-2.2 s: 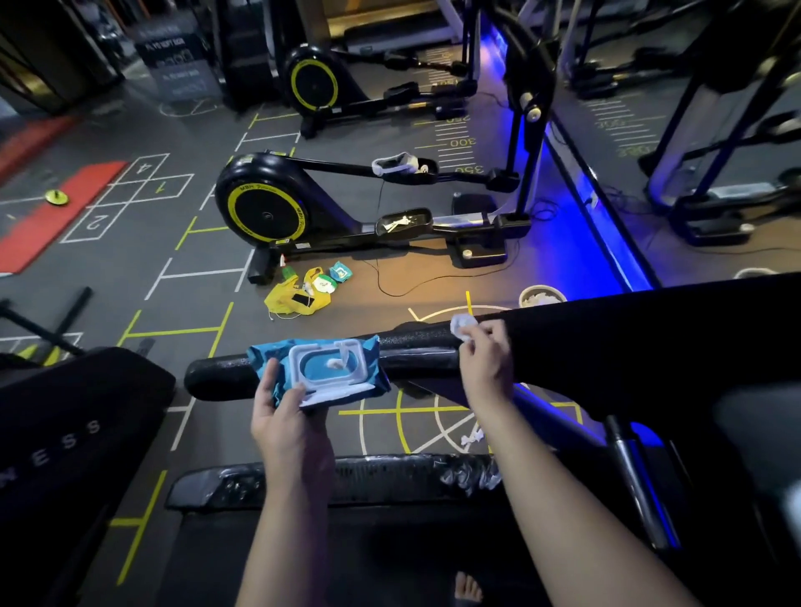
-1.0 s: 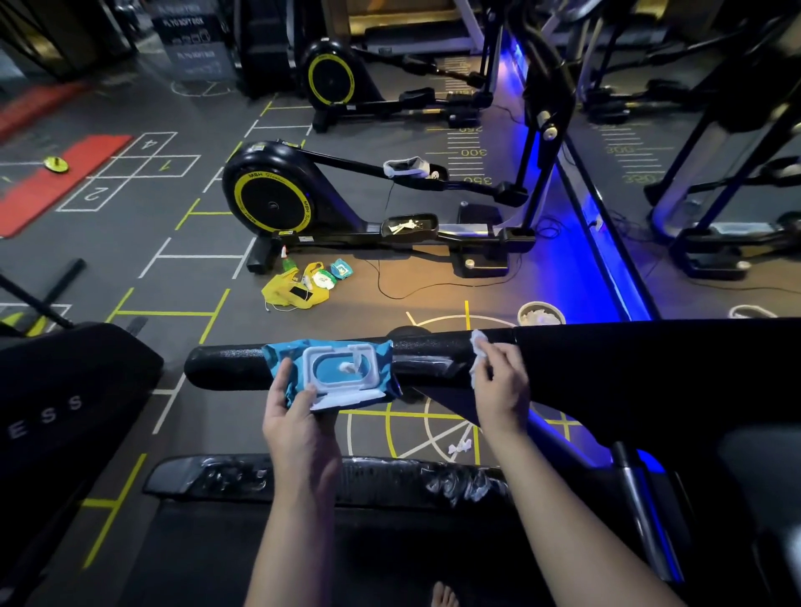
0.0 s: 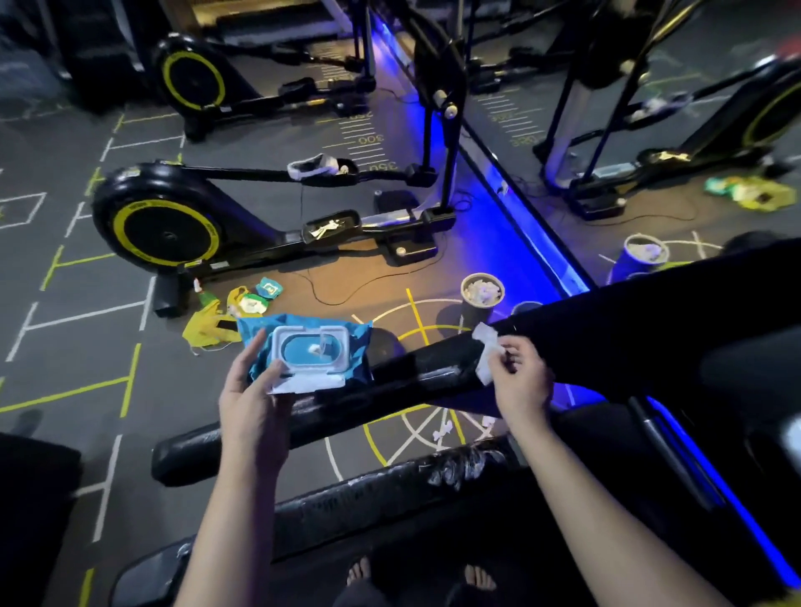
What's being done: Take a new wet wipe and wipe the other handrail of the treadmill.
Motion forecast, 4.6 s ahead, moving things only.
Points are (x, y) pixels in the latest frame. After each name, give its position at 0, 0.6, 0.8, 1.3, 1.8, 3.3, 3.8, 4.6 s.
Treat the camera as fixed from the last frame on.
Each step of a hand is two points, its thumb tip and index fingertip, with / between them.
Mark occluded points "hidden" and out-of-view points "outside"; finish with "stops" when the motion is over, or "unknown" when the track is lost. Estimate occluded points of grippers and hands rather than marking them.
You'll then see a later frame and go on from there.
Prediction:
blue wet wipe pack: (308, 352) (358, 348) (340, 342) (340, 353) (311, 385) (334, 409) (320, 405) (283, 421)
small crumpled white wipe: (486, 349) (444, 385) (484, 362) (430, 387) (458, 352) (479, 335) (410, 399) (458, 372)
left hand: (290, 367)/(271, 330) (335, 360)/(331, 323) (321, 358)/(315, 323) (317, 364)/(302, 335) (299, 408)/(273, 381) (323, 429)/(293, 408) (310, 426)/(278, 406) (273, 447)/(238, 430)
right hand: (494, 357)/(495, 348) (458, 399)/(445, 375) (499, 375)/(499, 356) (448, 400)/(433, 383) (472, 368)/(466, 355) (484, 337)/(480, 334) (425, 401)/(411, 397) (473, 379)/(466, 367)

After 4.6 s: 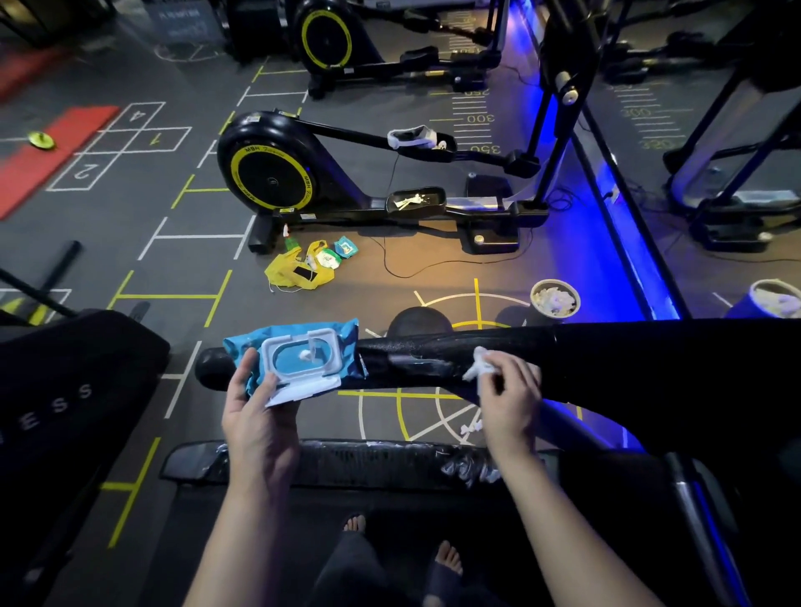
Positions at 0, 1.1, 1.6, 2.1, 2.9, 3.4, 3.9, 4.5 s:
blue wet wipe pack: (297, 357) (250, 363) (227, 369) (215, 363) (210, 373) (189, 383) (179, 396) (154, 408)
small crumpled white wipe: (479, 364) (383, 368) (404, 367) (417, 363) (371, 360) (408, 367) (319, 369) (290, 364)
left hand: (281, 375)/(258, 351) (230, 376)/(215, 346) (207, 384)/(193, 354) (195, 377)/(181, 349) (189, 390)/(175, 363) (169, 400)/(153, 375) (156, 412)/(139, 389) (132, 427)/(107, 405)
right hand: (493, 376)/(488, 362) (394, 380)/(384, 371) (418, 381)/(408, 362) (434, 372)/(421, 355) (386, 368)/(374, 359) (415, 381)/(410, 368) (330, 373)/(321, 377) (300, 371)/(294, 373)

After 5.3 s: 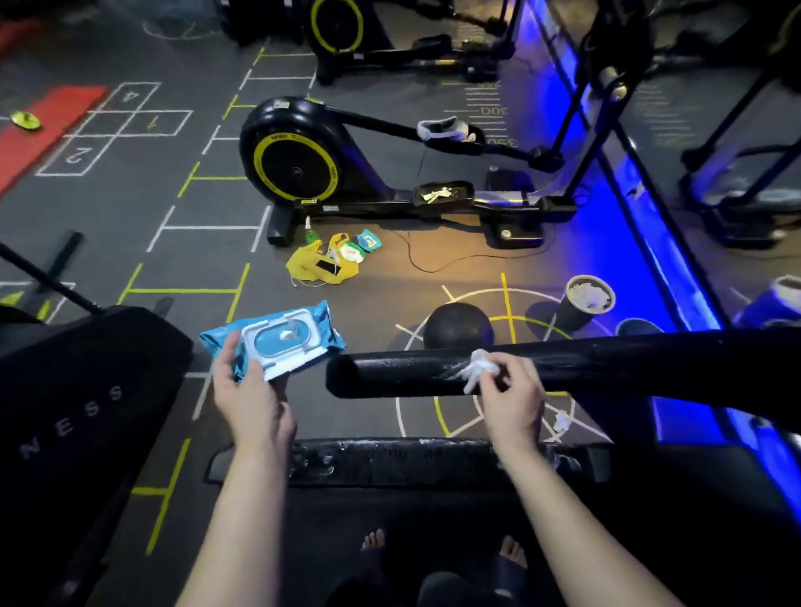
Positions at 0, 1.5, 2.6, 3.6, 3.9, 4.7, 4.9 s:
blue wet wipe pack: (275, 340) (389, 311) (391, 314) (398, 311) stops
small crumpled white wipe: (477, 369) (499, 374) (560, 371) (527, 355) (473, 373) (505, 357) (453, 372)
left hand: (265, 353)/(241, 331) (384, 324)/(385, 290) (385, 333)/(389, 314) (392, 313)/(388, 287) (397, 308)/(390, 289) (413, 312)/(392, 289) (411, 314)/(393, 293)
right hand: (492, 377)/(486, 360) (496, 384)/(500, 363) (558, 379)/(560, 355) (536, 373)/(534, 362) (478, 394)/(472, 389) (510, 379)/(509, 361) (456, 390)/(455, 379)

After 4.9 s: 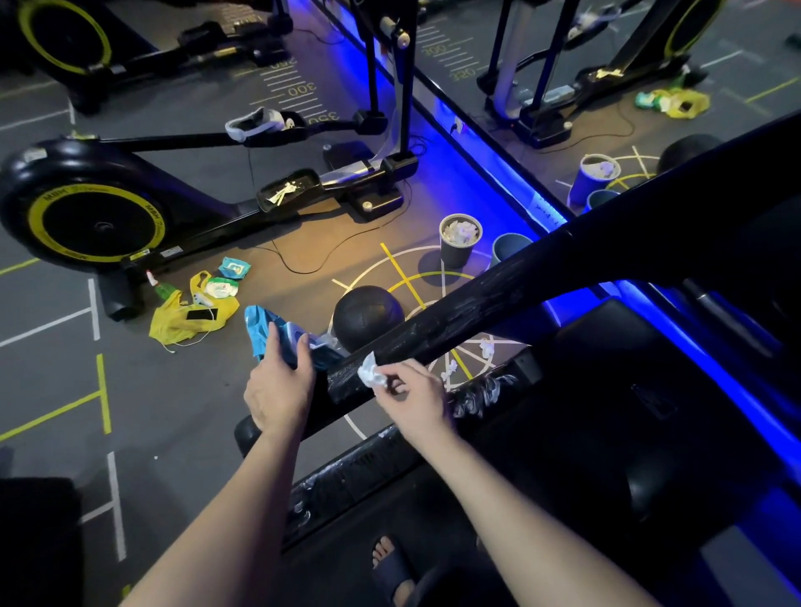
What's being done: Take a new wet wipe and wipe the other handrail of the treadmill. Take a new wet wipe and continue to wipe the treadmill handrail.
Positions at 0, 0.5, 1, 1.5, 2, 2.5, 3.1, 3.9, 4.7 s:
blue wet wipe pack: (288, 340) (289, 341) (289, 339) (285, 334) (253, 304) (221, 337) (334, 346) (328, 329) (342, 329)
small crumpled white wipe: (372, 372) (446, 341) (461, 375) (423, 371) stops
large white wet wipe: hidden hidden hidden hidden hidden hidden hidden (369, 347) (374, 362)
left hand: (301, 336)/(272, 323) (303, 337)/(274, 325) (302, 337)/(274, 322) (285, 340)/(265, 316) (206, 322)/(198, 279) (166, 323)/(120, 267) (295, 305)/(351, 326) (330, 352)/(329, 324) (322, 369)/(321, 303)
right hand: (382, 388)/(377, 379) (451, 358)/(451, 349) (450, 396)/(463, 374) (474, 386)/(484, 362) (422, 307)/(416, 300) (269, 375)/(286, 373) (366, 372)/(372, 382) (380, 343)/(389, 344) (383, 362)/(399, 373)

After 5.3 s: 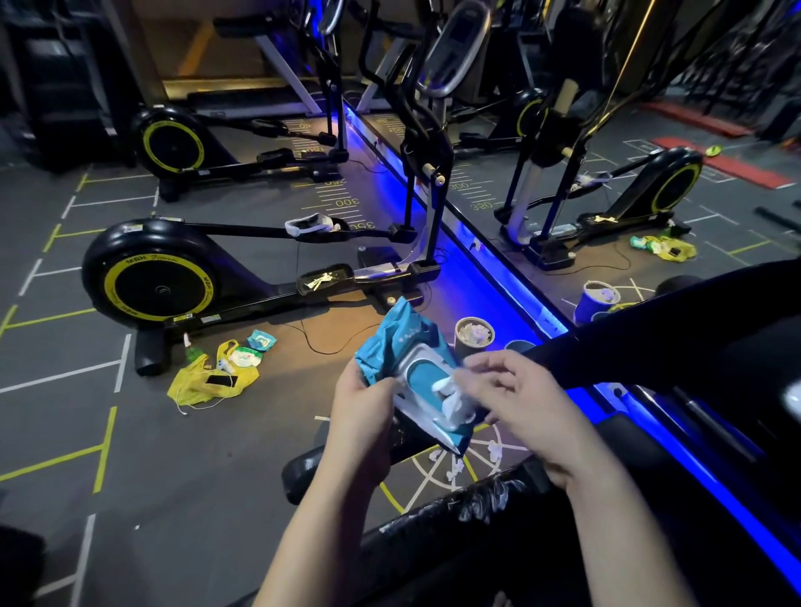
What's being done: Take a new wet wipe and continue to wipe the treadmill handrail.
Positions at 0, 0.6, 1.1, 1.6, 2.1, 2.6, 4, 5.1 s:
blue wet wipe pack: (417, 373) (417, 394) (421, 409) (402, 399) (410, 359) (398, 348) (421, 413) (449, 432)
large white wet wipe: (454, 398) (490, 390) (479, 390) (410, 392) (406, 375) (401, 365) (417, 372) (472, 384)
left hand: (400, 393)/(401, 355) (390, 415)/(368, 330) (388, 430)/(426, 418) (391, 356)/(432, 389) (397, 352)/(412, 375) (392, 352)/(401, 355) (426, 350)/(427, 405) (455, 382)/(438, 415)
right hand: (453, 379)/(460, 372) (515, 350)/(507, 374) (501, 346)/(490, 358) (435, 425)/(402, 385) (427, 394)/(437, 375) (441, 362)/(440, 359) (421, 396)/(438, 396) (521, 340)/(522, 363)

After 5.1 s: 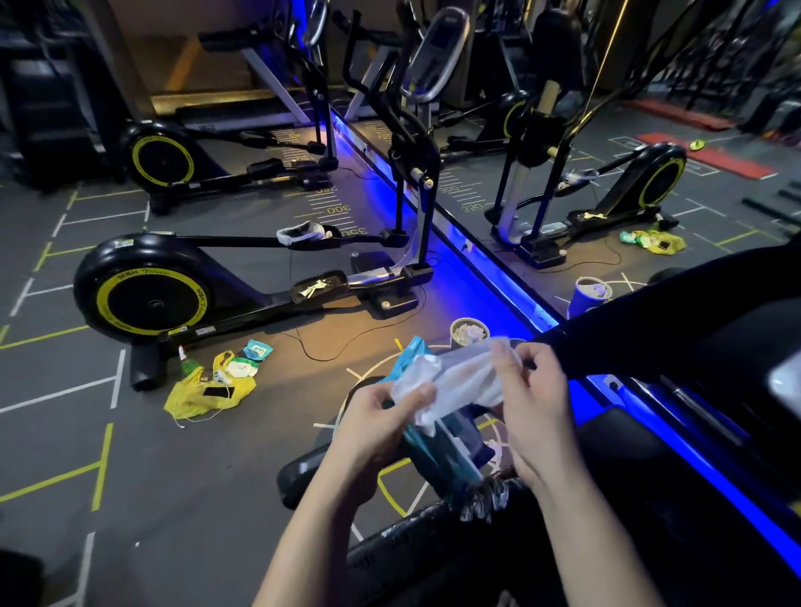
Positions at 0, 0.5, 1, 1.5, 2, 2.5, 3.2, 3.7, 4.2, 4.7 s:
blue wet wipe pack: (436, 426) (416, 397) (447, 364) (474, 323) (448, 352) (431, 389) (385, 448) (382, 469) (391, 443) (363, 495)
large white wet wipe: (456, 378) (522, 362) (566, 382) (624, 347) (550, 355) (533, 361) (498, 378) (484, 370) (484, 386) (460, 392)
white wet wipe piece: hidden (380, 368) (418, 342) (444, 312) (416, 348) (400, 396) (349, 479) (343, 501) (354, 469) (318, 532)
left hand: (438, 377)/(425, 410) (393, 355)/(409, 385) (431, 342)/(445, 356) (453, 312)/(463, 311) (426, 347)/(434, 340) (408, 390)/(418, 380) (363, 454)/(365, 447) (357, 478)/(363, 469) (363, 451)/(372, 440) (330, 505)/(347, 492)
right hand: (499, 332)/(503, 355) (570, 345)/(558, 343) (582, 363)/(579, 355) (637, 350)/(630, 325) (547, 396)/(533, 358) (531, 402)/(525, 343) (515, 402)/(491, 349) (470, 423)/(460, 365) (496, 427)/(479, 369) (451, 418)/(435, 374)

